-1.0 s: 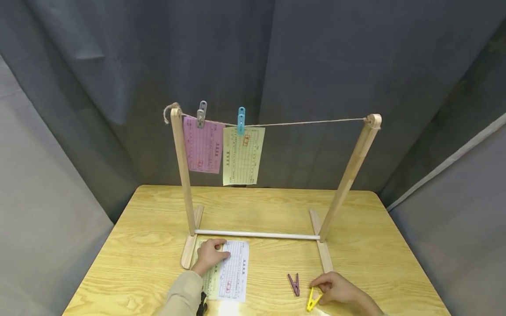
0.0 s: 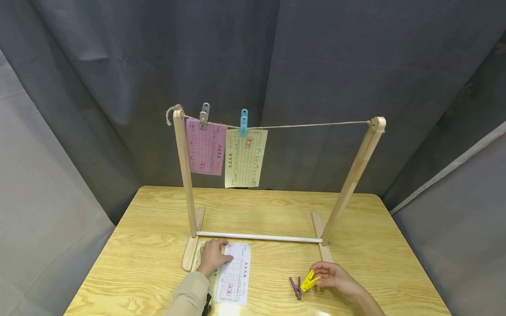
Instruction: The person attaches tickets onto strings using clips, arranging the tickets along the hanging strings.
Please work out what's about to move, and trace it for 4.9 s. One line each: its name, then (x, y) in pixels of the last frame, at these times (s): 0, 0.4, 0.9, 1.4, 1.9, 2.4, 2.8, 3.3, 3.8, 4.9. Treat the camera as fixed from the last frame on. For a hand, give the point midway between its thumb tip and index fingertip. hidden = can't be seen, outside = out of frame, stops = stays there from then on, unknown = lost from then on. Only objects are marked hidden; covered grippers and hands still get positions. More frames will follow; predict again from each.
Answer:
white paper ticket: (235, 274) (234, 274) (235, 273) (237, 270) (240, 265) (242, 257) (245, 250) (249, 243) (254, 232) (267, 203)
yellow clip: (310, 281) (309, 278) (311, 273) (312, 270) (312, 264) (313, 257) (315, 250) (318, 241) (321, 229) (325, 191)
left hand: (239, 248) (238, 252) (239, 245) (241, 243) (243, 242) (245, 237) (247, 234) (250, 227) (253, 216) (261, 187)
right hand: (320, 272) (318, 270) (318, 263) (318, 262) (319, 256) (319, 249) (322, 243) (324, 234) (327, 222) (331, 187)

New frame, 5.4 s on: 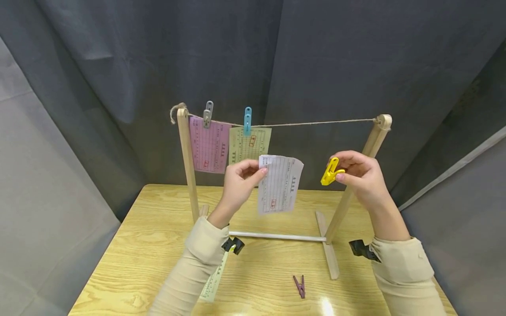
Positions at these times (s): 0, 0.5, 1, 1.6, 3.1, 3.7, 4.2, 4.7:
white paper ticket: (280, 184) (283, 170) (285, 164) (288, 162) (286, 159) (285, 160) (286, 156) (286, 156)
yellow clip: (330, 172) (330, 144) (319, 119) (303, 110) (292, 123) stops
left hand: (273, 169) (276, 154) (278, 145) (282, 142) (280, 141) (279, 142) (273, 145) (265, 160)
right hand: (338, 167) (338, 139) (328, 116) (311, 104) (298, 118) (308, 115) (318, 131) (322, 154)

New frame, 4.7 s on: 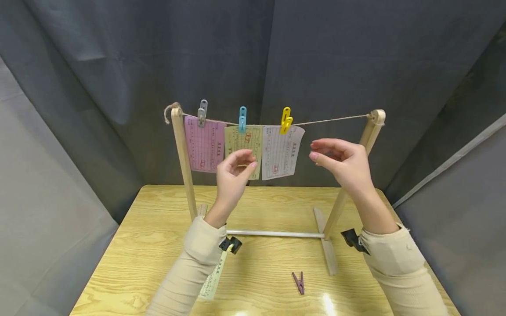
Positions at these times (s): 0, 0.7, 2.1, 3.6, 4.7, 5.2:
pale green paper ticket: (213, 276) (213, 276) (213, 276) (213, 276) (215, 265) (217, 266)
left hand: (261, 158) (242, 189) (221, 223) (224, 244) (223, 245) (223, 251)
right hand: (317, 151) (316, 185) (320, 227) (309, 262) (305, 274) (304, 277)

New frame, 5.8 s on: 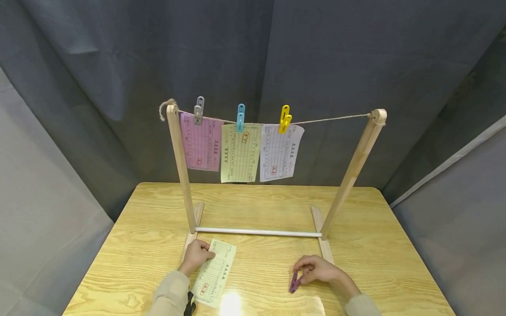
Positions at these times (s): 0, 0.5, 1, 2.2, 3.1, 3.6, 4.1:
pale green paper ticket: (214, 273) (222, 270) (227, 264) (236, 241) (256, 220) (273, 208) (289, 191)
purple clip: (295, 283) (300, 277) (302, 274) (318, 249) (332, 211) (344, 185) (356, 158)
left hand: (222, 251) (224, 250) (229, 245) (236, 229) (254, 209) (268, 194) (283, 177)
right hand: (304, 271) (306, 266) (308, 263) (322, 238) (339, 204) (352, 180) (364, 153)

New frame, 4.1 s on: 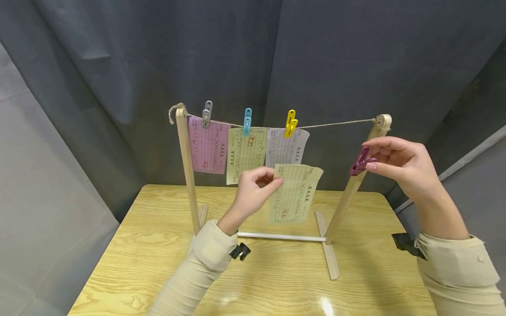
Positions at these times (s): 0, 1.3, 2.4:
pale green paper ticket: (295, 193) (330, 163) (331, 160)
purple clip: (361, 162) (358, 106) (346, 124)
left hand: (288, 180) (323, 148) (324, 144)
right hand: (369, 157) (369, 101) (354, 118)

